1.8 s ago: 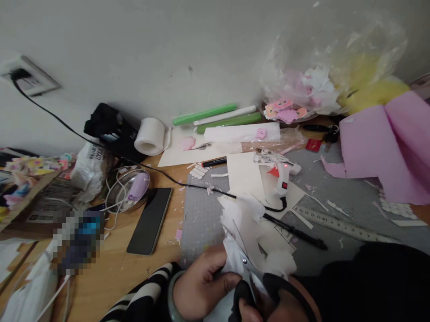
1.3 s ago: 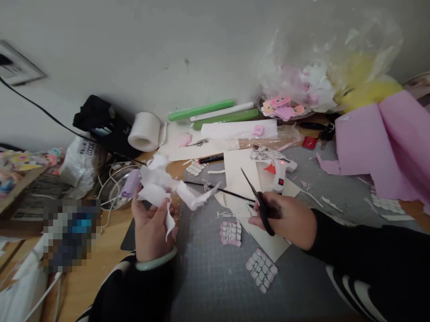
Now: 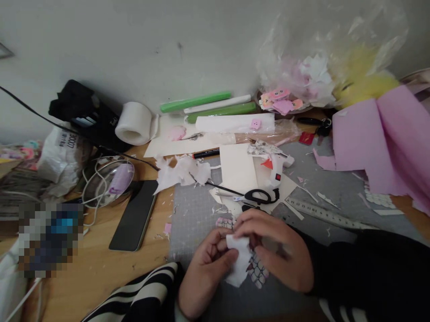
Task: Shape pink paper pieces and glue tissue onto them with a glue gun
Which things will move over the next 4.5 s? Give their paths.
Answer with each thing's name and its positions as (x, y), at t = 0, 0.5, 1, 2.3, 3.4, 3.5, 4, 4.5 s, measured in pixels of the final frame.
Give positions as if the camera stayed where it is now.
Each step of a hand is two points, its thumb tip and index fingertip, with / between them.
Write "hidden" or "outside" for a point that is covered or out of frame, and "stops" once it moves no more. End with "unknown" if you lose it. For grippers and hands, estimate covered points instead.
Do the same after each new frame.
small white tissue strip: (239, 258) (237, 262) (237, 250) (209, 230) (189, 218) stops
white hot glue gun: (273, 158) (273, 158) (273, 158) hidden (255, 209) (255, 209) (255, 200) (255, 208)
left hand: (242, 252)/(238, 242) (236, 251)/(235, 264) (242, 259)/(238, 241) (209, 223)/(205, 222) (184, 208)/(184, 210) stops
right hand: (254, 251)/(236, 242) (245, 253)/(243, 249) (247, 248)/(247, 254) unknown

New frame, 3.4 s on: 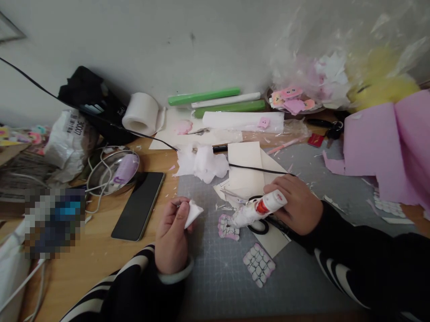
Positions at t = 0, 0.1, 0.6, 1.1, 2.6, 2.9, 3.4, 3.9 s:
small white tissue strip: (193, 212) (194, 212) (195, 213) (195, 213) (218, 220) (225, 225) (231, 227) (230, 226)
white hot glue gun: (261, 207) (260, 208) (261, 199) (261, 207) (280, 172) (286, 167) stops
left hand: (189, 201)/(189, 204) (189, 202)/(190, 204) (189, 202)/(190, 204) (190, 202)/(191, 205) (217, 212)/(216, 216) (226, 217)/(225, 223) (232, 221)/(231, 223) (216, 229)/(229, 225)
right hand: (267, 201)/(261, 196) (267, 200)/(260, 195) (266, 199)/(263, 192) (267, 200)/(264, 198) (272, 187)/(285, 182) (273, 182)/(286, 177) stops

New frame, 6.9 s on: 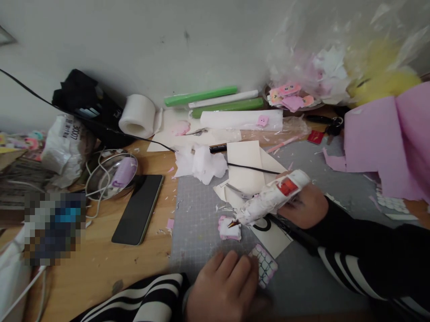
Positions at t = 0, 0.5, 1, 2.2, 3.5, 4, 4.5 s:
white hot glue gun: (272, 197) (278, 180) (285, 168) (290, 162) stops
pink paper piece with white pebble pattern: (264, 265) (259, 260) (257, 259) (231, 232) (232, 228) stops
left hand: (273, 296)/(257, 264) (258, 281)/(258, 280) (252, 276)/(254, 274) (226, 222)/(224, 220) (228, 245)/(237, 231) (226, 245)/(237, 230) (231, 245)/(235, 236)
right hand: (273, 197)/(270, 192) (270, 192)/(278, 186) (273, 185)/(289, 181) (275, 180)/(289, 172) (274, 182)/(285, 171) stops

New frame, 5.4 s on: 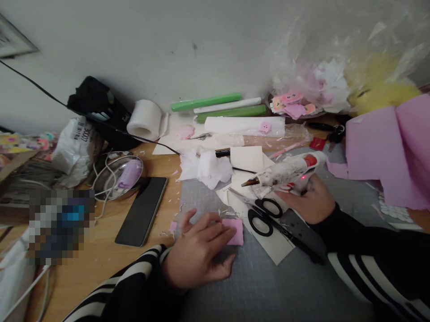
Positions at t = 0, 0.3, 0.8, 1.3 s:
left hand: (235, 252)/(239, 233) (235, 248)/(239, 235) (234, 240)/(237, 233) (234, 246)/(232, 235)

